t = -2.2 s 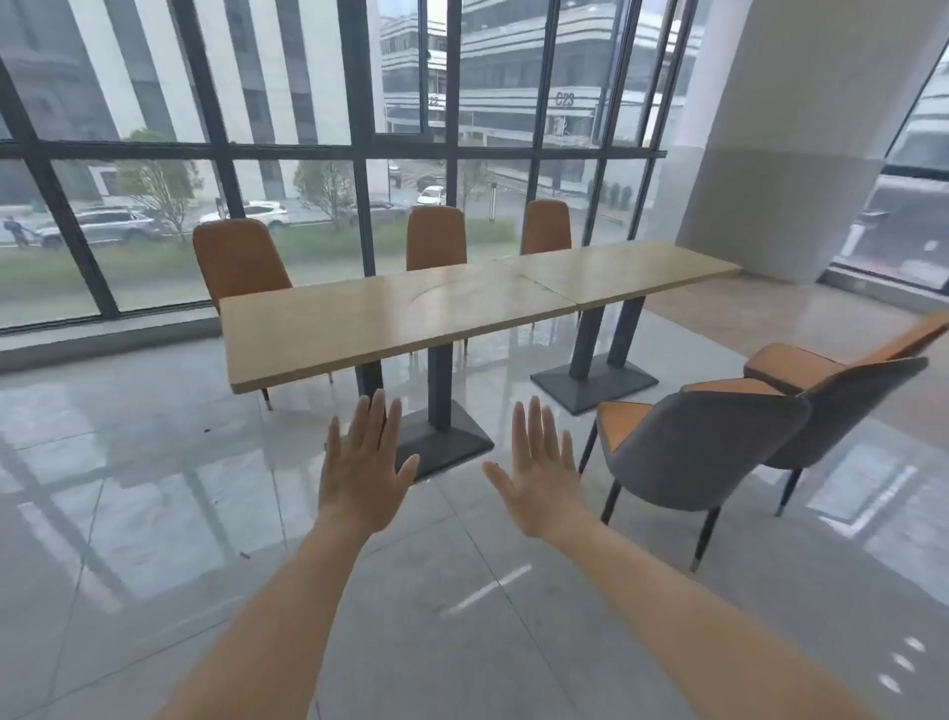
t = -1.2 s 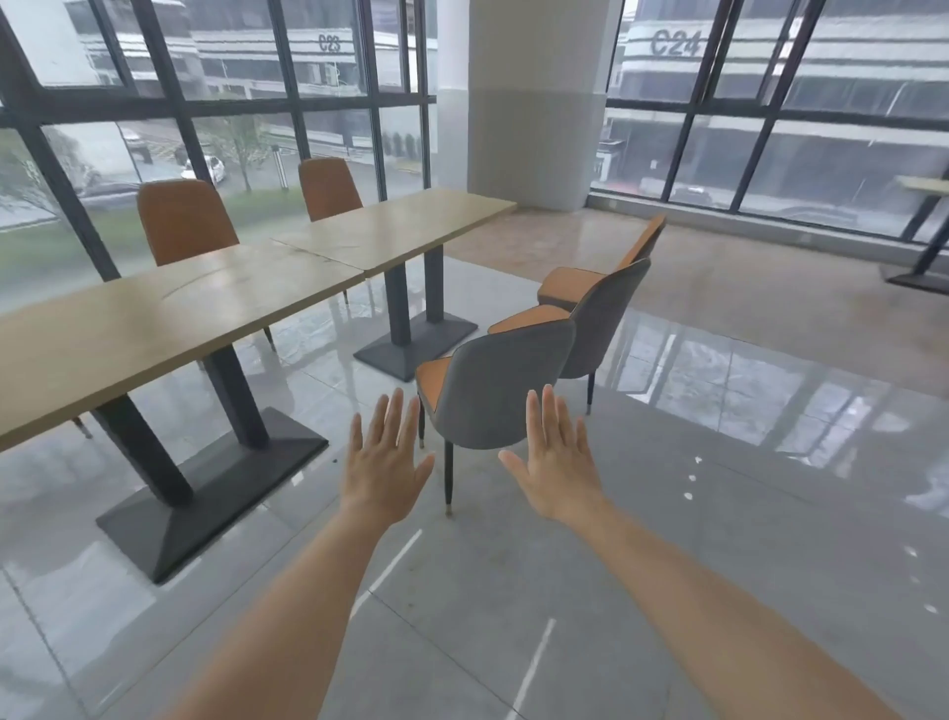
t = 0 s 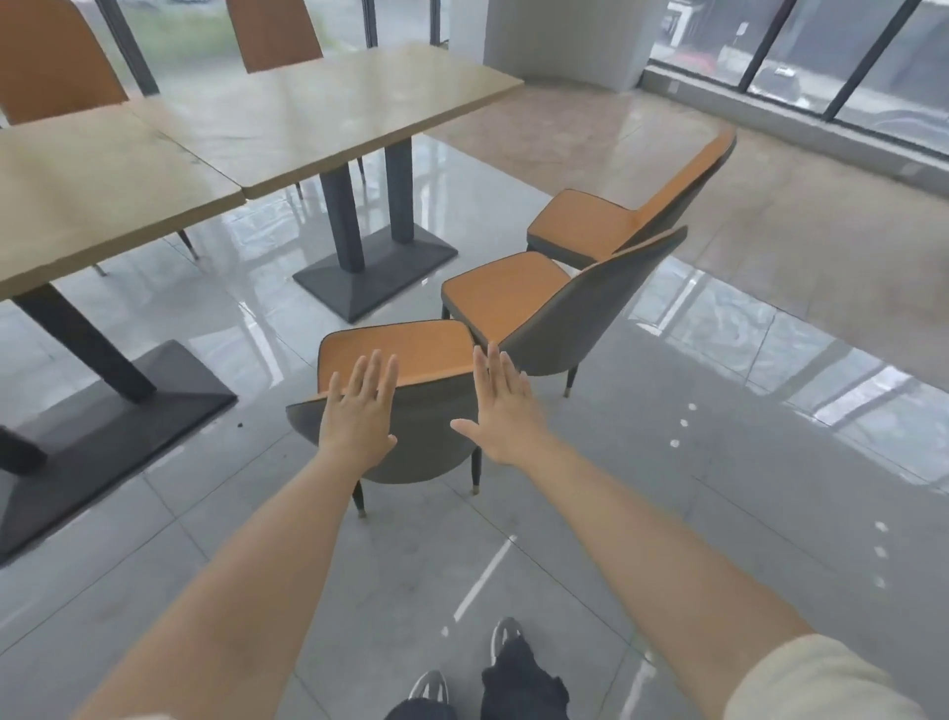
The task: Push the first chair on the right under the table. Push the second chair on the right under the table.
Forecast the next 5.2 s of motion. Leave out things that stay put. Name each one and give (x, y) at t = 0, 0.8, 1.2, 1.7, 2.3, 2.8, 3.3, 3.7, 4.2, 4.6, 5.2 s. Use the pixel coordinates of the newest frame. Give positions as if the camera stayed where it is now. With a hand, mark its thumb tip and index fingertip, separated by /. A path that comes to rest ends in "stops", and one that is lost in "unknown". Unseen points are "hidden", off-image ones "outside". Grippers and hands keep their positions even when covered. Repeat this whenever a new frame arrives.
orange and grey chair: (408, 398) (409, 397) (409, 398) (366, 401) (303, 371) (279, 345) (277, 346) (280, 339) (287, 348) stops
left hand: (396, 428)/(389, 350) (382, 407)/(385, 390) (370, 405)/(374, 402) (363, 408)/(358, 408) (289, 353)/(287, 349) (277, 306)/(276, 302) (275, 303)/(277, 298) (304, 297)/(273, 269) (415, 229)/(393, 196) (590, 223)/(567, 191) (657, 272)/(646, 222)
right hand: (453, 415)/(480, 343) (466, 398)/(458, 362) (470, 383)/(463, 373) (470, 382)/(456, 366) (388, 324)/(371, 312) (358, 275)/(341, 267) (357, 270)/(343, 266) (346, 253)/(322, 235) (436, 211)/(447, 176) (620, 206)/(639, 171) (680, 252)/(682, 205)

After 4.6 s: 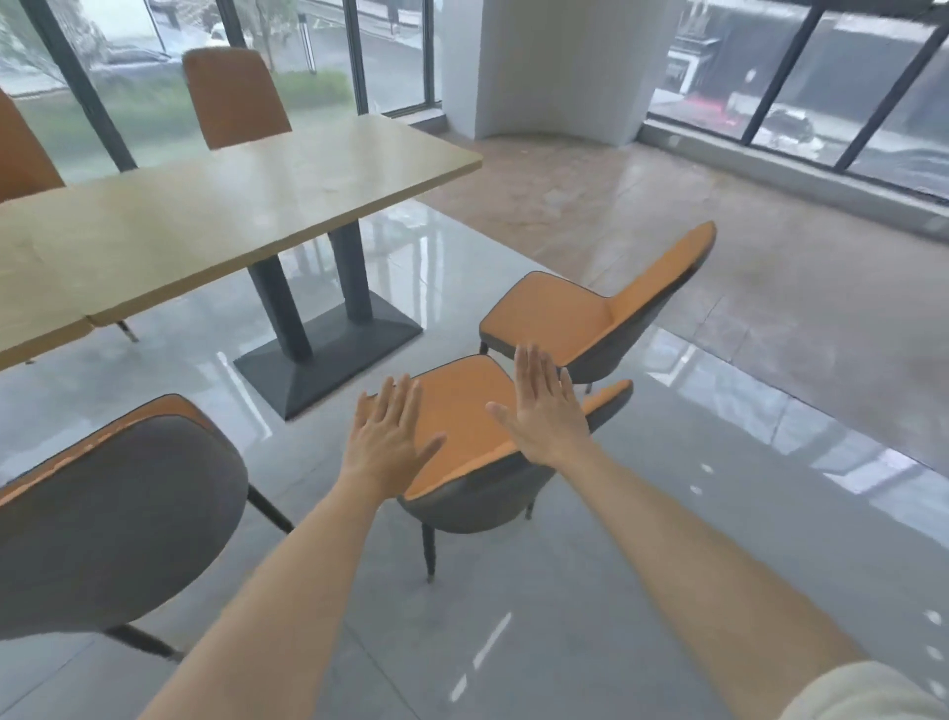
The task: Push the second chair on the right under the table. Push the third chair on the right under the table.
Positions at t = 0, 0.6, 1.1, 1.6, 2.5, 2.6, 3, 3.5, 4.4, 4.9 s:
orange and grey chair: (474, 445) (474, 445) (469, 443) (447, 423) (369, 365) (362, 360) (348, 354) (326, 364) stops
left hand: (445, 425)/(417, 371) (571, 460)/(557, 386) (535, 458)/(516, 434) (490, 418)/(485, 408) (388, 350)/(388, 330) (379, 342)/(380, 323) (361, 302)/(360, 297) (401, 271)/(374, 251) (701, 213)/(678, 187) (715, 234)/(684, 214)
right hand: (490, 398)/(522, 341) (604, 433)/(608, 361) (591, 421)/(565, 388) (577, 393)/(567, 386) (441, 275)/(440, 289) (435, 274)/(435, 286) (427, 278)/(416, 274) (414, 261)/(405, 231) (734, 204)/(746, 173) (721, 229)/(716, 200)

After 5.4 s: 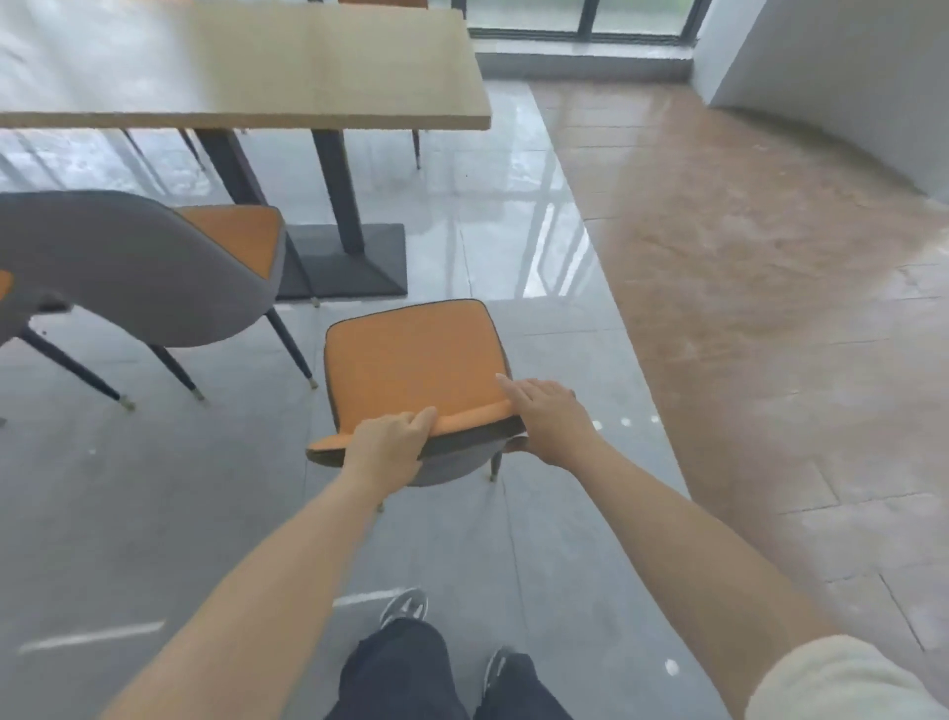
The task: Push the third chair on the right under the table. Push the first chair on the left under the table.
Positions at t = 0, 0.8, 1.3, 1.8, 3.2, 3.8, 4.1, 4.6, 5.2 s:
orange and grey chair: (426, 398) (425, 367) (399, 287) (387, 242) (395, 119) stops
left hand: (421, 451)/(426, 413) (363, 427)/(387, 401) (333, 272)/(350, 258) (316, 191)/(331, 196) (483, 41)/outside outside outside outside outside
right hand: (497, 438)/(496, 366) (523, 380)/(509, 379) (446, 243)/(442, 261) (419, 195)/(415, 203) (532, 55)/(567, 27) outside outside outside outside

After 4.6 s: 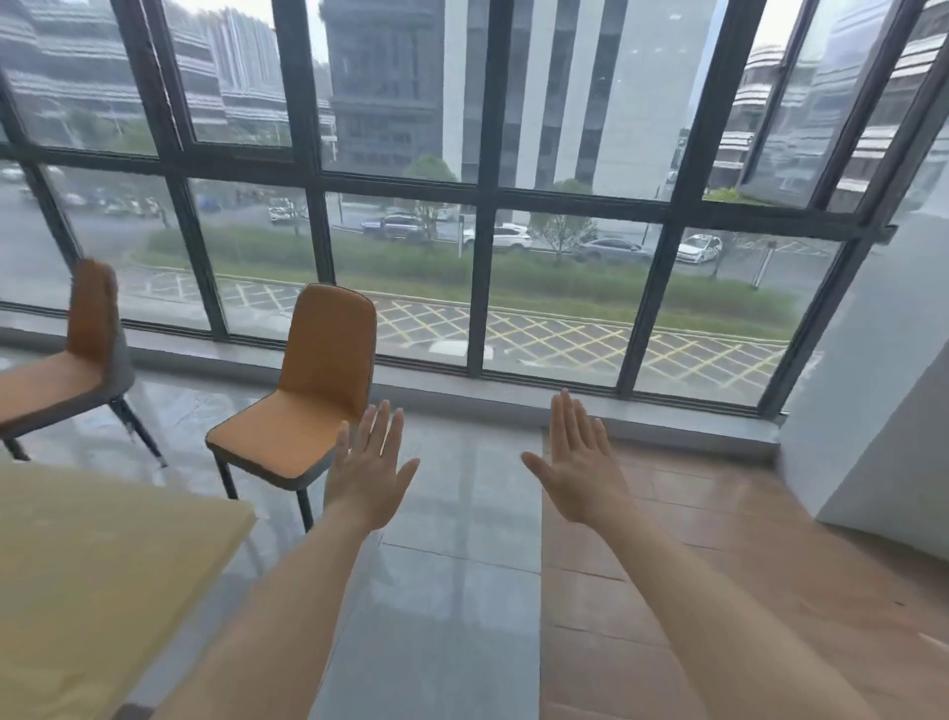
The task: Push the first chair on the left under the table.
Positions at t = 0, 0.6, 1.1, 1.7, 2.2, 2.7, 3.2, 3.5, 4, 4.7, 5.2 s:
orange and grey chair: (304, 401) (304, 401) (304, 401) (304, 401) (304, 401) (312, 400) (309, 403) (300, 412) (263, 436) (270, 438) (256, 462)
left hand: (425, 447)/(394, 401) (420, 312)/(398, 290) (379, 281)/(360, 267) (320, 278)/(299, 271) (330, 292)/(312, 294) (367, 311)/(347, 313) (379, 316)/(363, 313) (371, 321)/(355, 318) (334, 332)/(316, 328) (344, 332)/(330, 327) (344, 356)/(325, 354)
right hand: (524, 446)/(558, 392) (470, 299)/(477, 272) (414, 265)/(414, 246) (335, 257)/(322, 243) (321, 275)/(298, 269) (339, 299)/(320, 297) (327, 299)/(326, 300) (320, 304)/(320, 305) (277, 313)/(275, 313) (293, 319)/(290, 319) (294, 328)/(293, 327)

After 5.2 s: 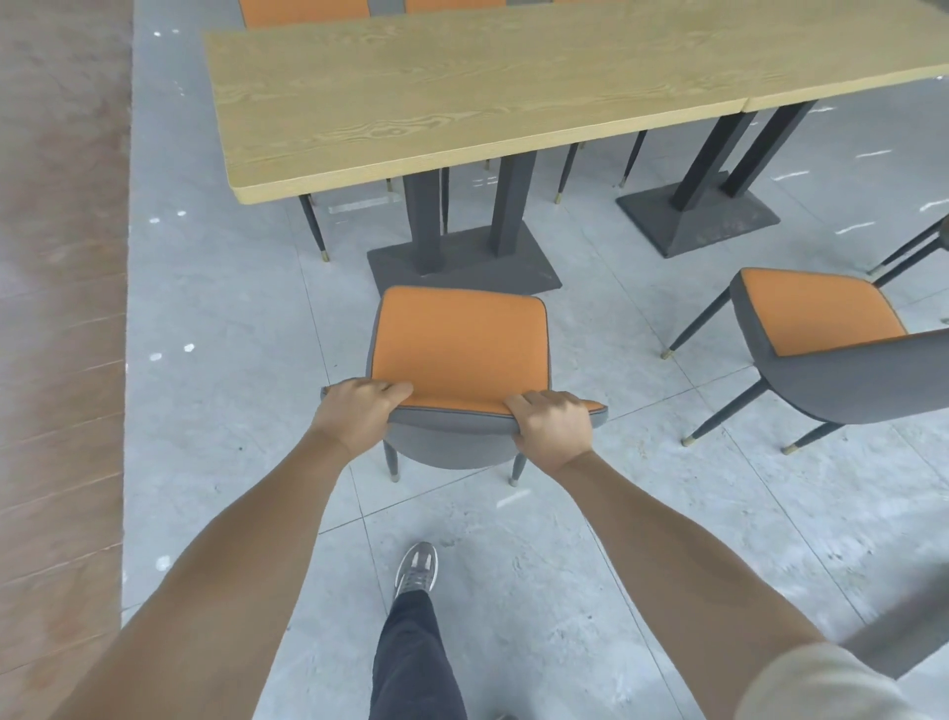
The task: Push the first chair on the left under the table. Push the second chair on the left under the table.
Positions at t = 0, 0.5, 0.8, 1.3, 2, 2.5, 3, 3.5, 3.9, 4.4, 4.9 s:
orange and grey chair: (460, 379) (453, 332) (445, 314) (445, 310) (446, 309) (460, 315) stops
orange and grey chair: (842, 349) (842, 349) (842, 349) (842, 349) (842, 349) (842, 349) (842, 349) (842, 349) (842, 349) (839, 347) (818, 349)
left hand: (348, 451)/(385, 422) (395, 387)/(422, 354) (384, 346)/(409, 316) (393, 340)/(418, 311) (409, 357)/(421, 316) (458, 364)/(471, 325) (643, 265)/(582, 242) outside outside outside outside
right hand: (541, 452)/(523, 430) (550, 332)/(536, 335) (531, 287)/(517, 297) (547, 308)/(532, 294) (555, 329)/(539, 304) (608, 313)/(582, 298) (636, 282)/(653, 228) outside outside outside outside

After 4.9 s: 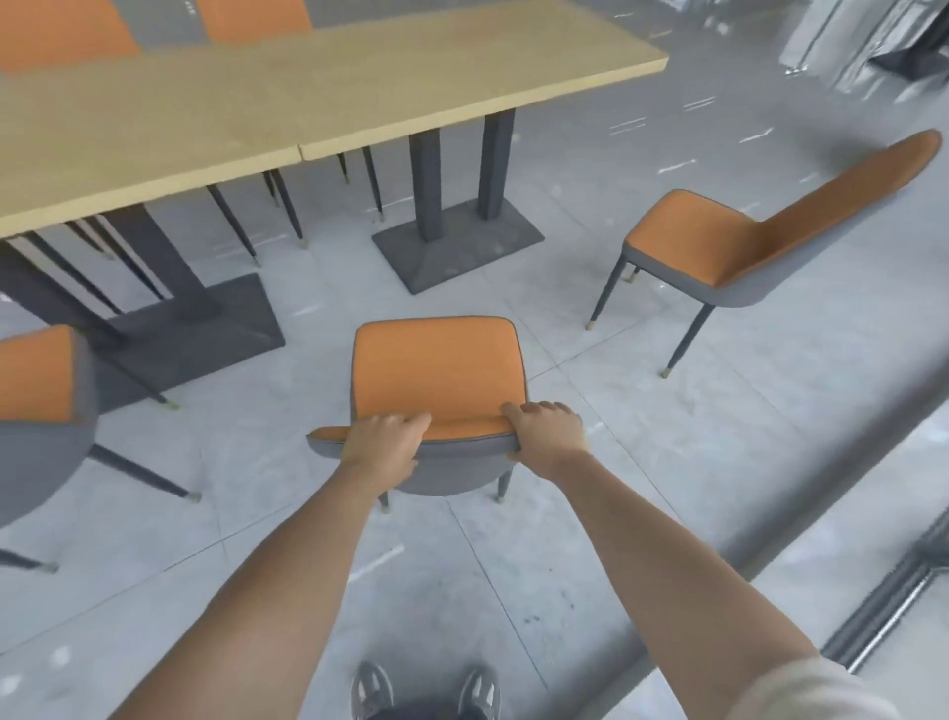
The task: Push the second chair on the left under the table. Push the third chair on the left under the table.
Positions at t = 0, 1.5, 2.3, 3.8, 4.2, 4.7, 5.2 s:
orange and grey chair: (442, 404) (388, 365) (309, 337) (223, 270) (203, 254) (192, 250) (184, 219)
left hand: (413, 452)/(417, 418) (282, 362)/(322, 354) (214, 338)/(249, 328) (165, 273)/(192, 258) (156, 261)/(185, 252) (198, 275)/(190, 247) (255, 181)/(231, 150)
right hand: (516, 440)/(508, 406) (431, 405)/(412, 385) (349, 315)/(342, 331) (298, 256)/(274, 249) (272, 223)/(266, 239) (296, 259)/(275, 246) (308, 191)/(330, 153)

